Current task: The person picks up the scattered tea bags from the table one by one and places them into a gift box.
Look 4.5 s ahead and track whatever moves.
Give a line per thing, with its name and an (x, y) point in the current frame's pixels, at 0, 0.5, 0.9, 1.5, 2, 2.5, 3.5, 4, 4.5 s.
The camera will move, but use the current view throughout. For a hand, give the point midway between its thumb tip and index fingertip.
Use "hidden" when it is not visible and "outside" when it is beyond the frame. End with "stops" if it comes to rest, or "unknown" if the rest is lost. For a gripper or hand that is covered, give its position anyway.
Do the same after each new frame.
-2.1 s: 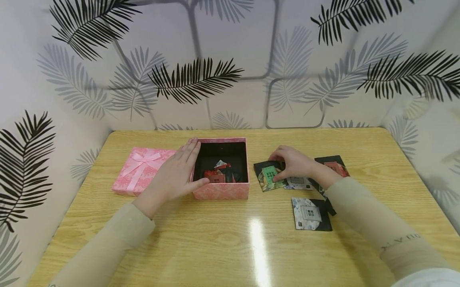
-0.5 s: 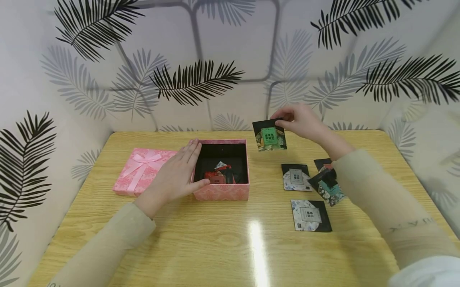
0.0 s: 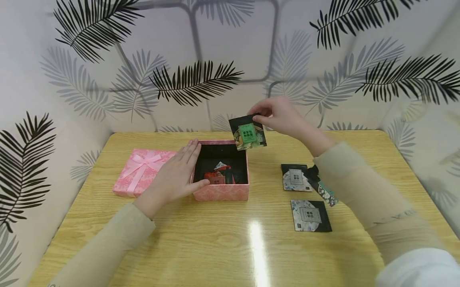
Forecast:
black tea bag with green label: (248, 132) (227, 149) (221, 165) (219, 175) stops
right hand: (251, 120) (230, 134) (225, 148) (222, 161) (222, 162) (223, 157) (249, 143) (272, 145) (291, 149)

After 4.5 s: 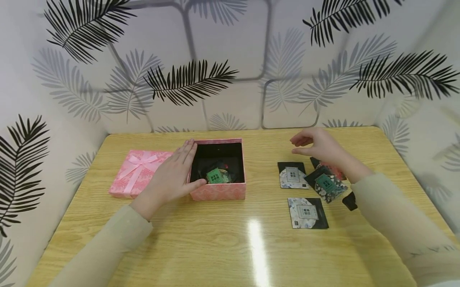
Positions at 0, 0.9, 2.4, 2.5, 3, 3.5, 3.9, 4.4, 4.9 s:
black and pale gray tea bag: (293, 175) (293, 175) (290, 170) (290, 169) (285, 159) (277, 142) (261, 129) (235, 134) (221, 158)
right hand: (288, 147) (294, 161) (291, 161) (291, 158) (288, 145) (278, 128) (264, 116) (239, 121) (224, 142)

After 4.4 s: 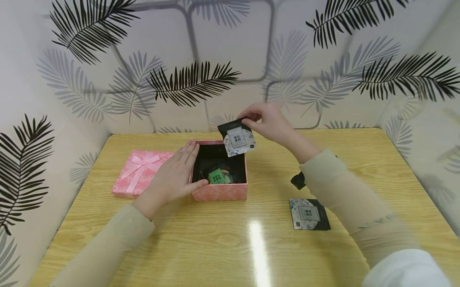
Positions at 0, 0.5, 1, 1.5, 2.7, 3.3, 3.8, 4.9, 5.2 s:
black and pale gray tea bag: (236, 137) (223, 159) (218, 173) (216, 177) stops
right hand: (241, 122) (226, 143) (222, 159) (222, 160) (265, 136) (296, 135) (321, 140) (327, 157) (326, 157)

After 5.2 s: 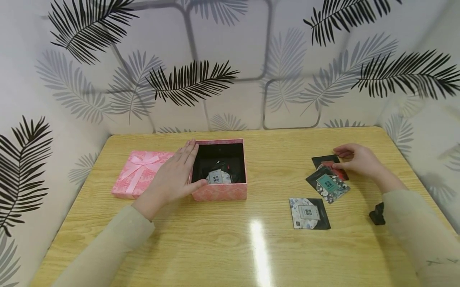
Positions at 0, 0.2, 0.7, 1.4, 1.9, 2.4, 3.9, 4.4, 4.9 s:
black and red tea bag: (330, 167) (330, 166) (327, 163) (325, 153) (317, 137) (293, 130) (221, 166) (221, 173) (222, 174)
right hand: (326, 156) (325, 156) (322, 155) (322, 140) (313, 125) (290, 116) (220, 148) (220, 156) (222, 153)

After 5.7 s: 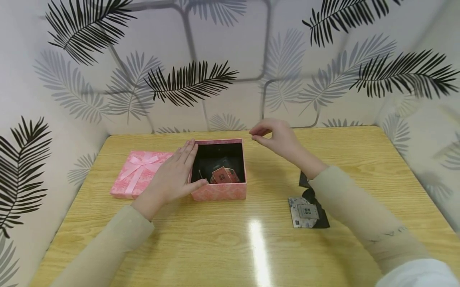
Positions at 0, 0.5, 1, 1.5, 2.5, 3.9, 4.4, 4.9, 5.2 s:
black tea bag with teal label: (305, 179) (305, 179) (305, 179) (305, 179) (318, 178) (305, 154) (281, 140) (253, 138) (236, 144)
right hand: (251, 137) (279, 133) (302, 141) (312, 154) (307, 170) (299, 142) (277, 128) (250, 125) (234, 131)

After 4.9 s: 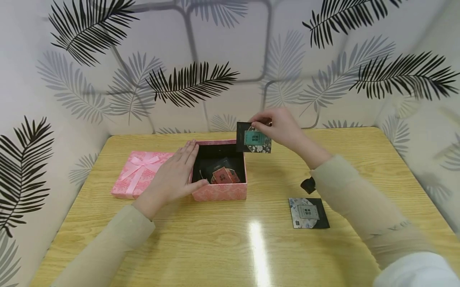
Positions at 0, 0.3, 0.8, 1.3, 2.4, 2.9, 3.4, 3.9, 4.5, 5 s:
black tea bag with teal label: (254, 138) (236, 144) (221, 163) (221, 171) (224, 176) stops
right hand: (251, 126) (235, 131) (220, 149) (221, 158) (235, 152) (256, 159) (278, 169) (292, 182) (295, 197) (294, 203)

